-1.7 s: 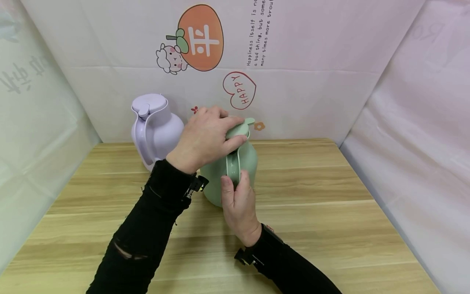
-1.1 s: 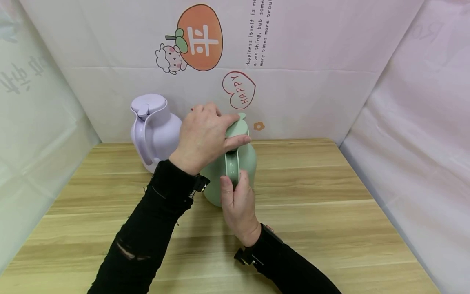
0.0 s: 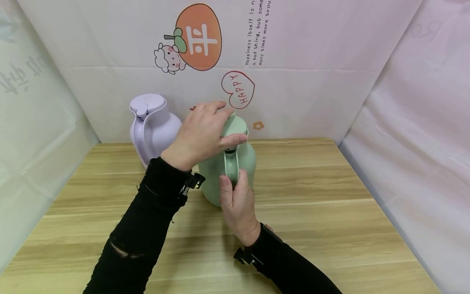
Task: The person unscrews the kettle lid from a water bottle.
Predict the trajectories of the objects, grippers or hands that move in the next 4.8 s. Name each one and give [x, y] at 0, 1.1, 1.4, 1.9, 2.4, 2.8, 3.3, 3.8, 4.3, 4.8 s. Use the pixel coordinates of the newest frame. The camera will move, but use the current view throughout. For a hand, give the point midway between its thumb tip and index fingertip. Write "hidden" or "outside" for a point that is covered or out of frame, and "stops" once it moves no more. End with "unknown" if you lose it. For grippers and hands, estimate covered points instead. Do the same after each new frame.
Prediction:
left hand: [244, 125] [243, 127] [243, 127] [244, 127] [243, 127] [242, 127] [241, 128] [238, 128] [235, 135] [235, 136]

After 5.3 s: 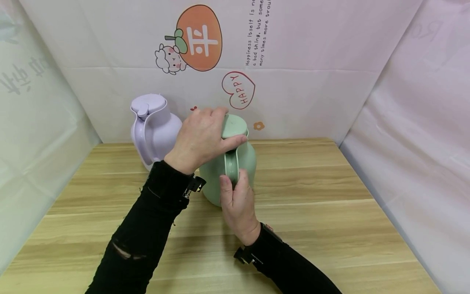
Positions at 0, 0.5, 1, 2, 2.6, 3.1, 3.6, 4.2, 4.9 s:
green thermos kettle: [228, 166] [228, 166] [228, 165] [230, 161] [236, 155] [244, 151] [252, 147] [257, 145] [260, 143]
green and white kettle lid: [234, 127] [233, 126] [232, 120] [203, 110] [196, 125] [200, 139] [208, 151] [215, 159] [218, 162]
left hand: [239, 127] [239, 125] [238, 114] [200, 101] [190, 115] [194, 132] [201, 146] [210, 155] [224, 166]
right hand: [230, 174] [229, 175] [230, 175] [237, 168] [246, 161] [253, 156] [262, 151] [267, 148] [271, 146]

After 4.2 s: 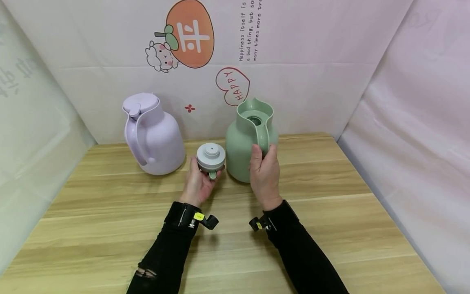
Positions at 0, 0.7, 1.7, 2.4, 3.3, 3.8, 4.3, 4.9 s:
green thermos kettle: [252, 142] [255, 141] [260, 137] [259, 137] [261, 133] stops
green and white kettle lid: [211, 158] [214, 161] [218, 163] [219, 160] [221, 157] stops
left hand: [205, 154] [220, 165] [224, 171] [227, 172] [228, 168] [231, 168] [231, 171] [231, 173]
right hand: [262, 146] [266, 144] [272, 141] [272, 149] stops

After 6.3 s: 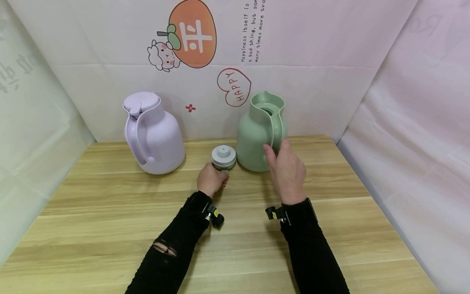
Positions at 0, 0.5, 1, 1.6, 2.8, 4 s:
left hand: [231, 175] [231, 174] [230, 173] [222, 161] [133, 140] [145, 135]
right hand: [276, 148] [276, 148] [276, 147] [279, 136] [223, 166] [218, 179]

